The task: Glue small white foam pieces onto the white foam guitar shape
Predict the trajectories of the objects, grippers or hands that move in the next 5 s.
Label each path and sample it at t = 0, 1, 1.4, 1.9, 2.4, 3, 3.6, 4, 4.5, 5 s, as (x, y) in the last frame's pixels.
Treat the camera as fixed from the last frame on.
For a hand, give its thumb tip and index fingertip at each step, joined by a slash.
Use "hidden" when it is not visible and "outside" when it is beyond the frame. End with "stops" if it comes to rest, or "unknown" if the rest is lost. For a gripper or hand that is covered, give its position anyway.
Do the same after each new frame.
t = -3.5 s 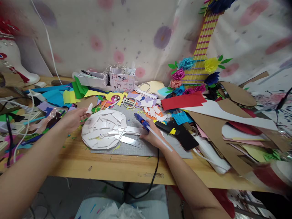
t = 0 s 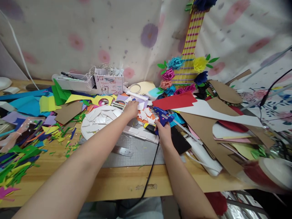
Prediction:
blue hot glue gun: (162, 115) (141, 124) (145, 121) (142, 125) (146, 122) (147, 119) stops
small white foam piece: hidden (123, 118) (123, 121) (124, 121) (123, 125) (86, 122) (88, 120) hidden hidden hidden
left hand: (136, 110)/(138, 105) (122, 117)/(125, 118) (122, 119)/(126, 121) (122, 120)/(125, 120) (122, 123)/(125, 124) (90, 118)/(86, 119) (94, 122)/(86, 119) (101, 128)/(100, 123) (98, 137)/(102, 132) (100, 138)/(102, 134)
right hand: (155, 119)/(159, 120) (139, 129)/(141, 135) (142, 125)/(146, 131) (139, 131)/(142, 133) (142, 126)/(144, 130) (144, 124)/(144, 130) stops

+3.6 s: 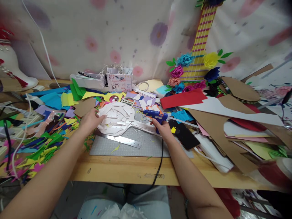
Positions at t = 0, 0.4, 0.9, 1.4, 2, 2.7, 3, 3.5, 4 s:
blue hot glue gun: (156, 114) (156, 114) (156, 114) (156, 114) (156, 115) (171, 111) (172, 110) (162, 112) (150, 117)
small white foam piece: hidden hidden hidden hidden hidden hidden hidden (132, 108) (131, 114)
left hand: (106, 116)/(100, 113) (113, 121)/(111, 116) (110, 129)/(113, 124) (112, 130)/(113, 126) (111, 124)/(110, 112) (147, 114)/(146, 108) (153, 115)/(150, 107) (131, 105)/(135, 109) (129, 114)/(133, 115)
right hand: (152, 118)/(151, 124) (153, 118)/(152, 123) (153, 118)/(152, 124) (153, 118)/(152, 124) (153, 118)/(152, 124) (166, 111)/(165, 116) (167, 111)/(166, 116) (158, 114)/(157, 121) (148, 121)/(150, 126)

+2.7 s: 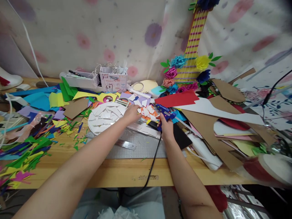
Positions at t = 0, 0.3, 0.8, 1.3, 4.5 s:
blue hot glue gun: (165, 112) (166, 112) (156, 114) (145, 119) (151, 116)
small white foam piece: hidden hidden (126, 110) (125, 116) hidden
left hand: (141, 115)/(141, 109) (148, 116)/(145, 108) (126, 106)/(129, 111) (123, 115)/(128, 116) unknown
right hand: (160, 112)/(160, 117) (161, 112)/(160, 117) (152, 116)/(151, 122) (143, 123)/(144, 128) (147, 120)/(147, 124)

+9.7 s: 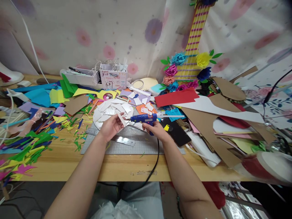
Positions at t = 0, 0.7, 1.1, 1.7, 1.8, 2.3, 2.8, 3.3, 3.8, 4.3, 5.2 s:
blue hot glue gun: (144, 119) (142, 121) (144, 118) (146, 115) (149, 114) (151, 113) (151, 113) (153, 112) (154, 111) (165, 109) (159, 110)
small white foam piece: (122, 120) (122, 121) (124, 125) (123, 125) (118, 120) (113, 105) (117, 110) (117, 111) (117, 111) hidden hidden
left hand: (118, 114)/(124, 113) (122, 113)/(125, 114) (127, 116)/(129, 121) (126, 116)/(128, 119) (121, 112)/(123, 113) (115, 108)/(116, 105) (117, 113)/(117, 108) (114, 112)/(118, 111) (114, 113)/(118, 111) (140, 111)/(142, 107) (131, 105)/(131, 104)
right hand: (142, 123)/(145, 129) (140, 126)/(145, 130) (142, 123)/(147, 128) (144, 120)/(146, 124) (145, 119)/(146, 123) (147, 116)/(147, 121) (147, 117)/(148, 120) (149, 115)/(149, 120) (150, 114)/(150, 119) (159, 109)/(158, 114) (154, 111)/(152, 117)

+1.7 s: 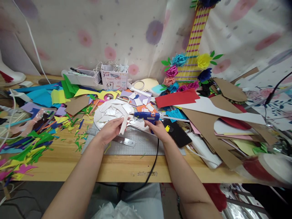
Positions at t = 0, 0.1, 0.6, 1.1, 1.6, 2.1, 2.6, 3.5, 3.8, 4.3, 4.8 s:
blue hot glue gun: (147, 116) (149, 115) (151, 113) (152, 113) (153, 113) (155, 112) (165, 110) (160, 110) (145, 116) stops
small white foam piece: (124, 126) (118, 120) (114, 105) (118, 110) (117, 112) (117, 112) hidden hidden hidden hidden hidden
small white foam piece: hidden hidden hidden hidden hidden hidden hidden (129, 106) (122, 115) (124, 117) (124, 119)
left hand: (126, 117)/(129, 120) (121, 112)/(123, 114) (115, 108)/(116, 106) (118, 114)/(117, 109) (115, 113)/(119, 112) (115, 114)/(119, 112) (140, 111)/(143, 108) (132, 106)/(131, 105) (122, 114)/(125, 114) (122, 116)/(125, 118) (123, 118)/(126, 118)
right hand: (144, 120)/(146, 125) (145, 119)/(147, 124) (148, 117)/(148, 122) (148, 117)/(148, 121) (149, 116)/(149, 121) (151, 115)/(150, 120) (160, 110)/(159, 115) (155, 112)/(153, 118) (142, 121)/(144, 127) stops

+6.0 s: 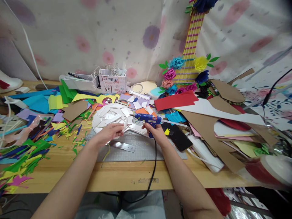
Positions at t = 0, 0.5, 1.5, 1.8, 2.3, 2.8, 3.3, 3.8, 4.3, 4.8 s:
blue hot glue gun: (148, 119) (150, 118) (167, 113) (169, 113) (169, 112) (165, 113) (143, 123) (140, 125) (141, 125) (142, 123)
small white foam piece: (125, 127) (109, 110) (112, 108) hidden hidden hidden hidden hidden hidden hidden
small white foam piece: hidden hidden hidden hidden hidden (133, 107) (119, 123) (120, 124) (120, 125) (122, 127)
left hand: (125, 126)/(125, 127) (109, 115)/(110, 109) (115, 108)/(113, 103) (142, 115)/(140, 109) (149, 111)/(149, 107) (137, 113)/(136, 109) (119, 123)/(118, 121) (121, 125)/(121, 121) (121, 126)/(121, 121) (122, 128)/(124, 126)
right hand: (145, 123)/(143, 128) (146, 121)/(144, 127) (161, 113)/(160, 118) (163, 112)/(162, 117) (164, 113)/(164, 116) (159, 115)/(157, 118) (141, 126)/(141, 134) (139, 129)/(142, 136) (139, 129)/(143, 136) (141, 126)/(144, 132)

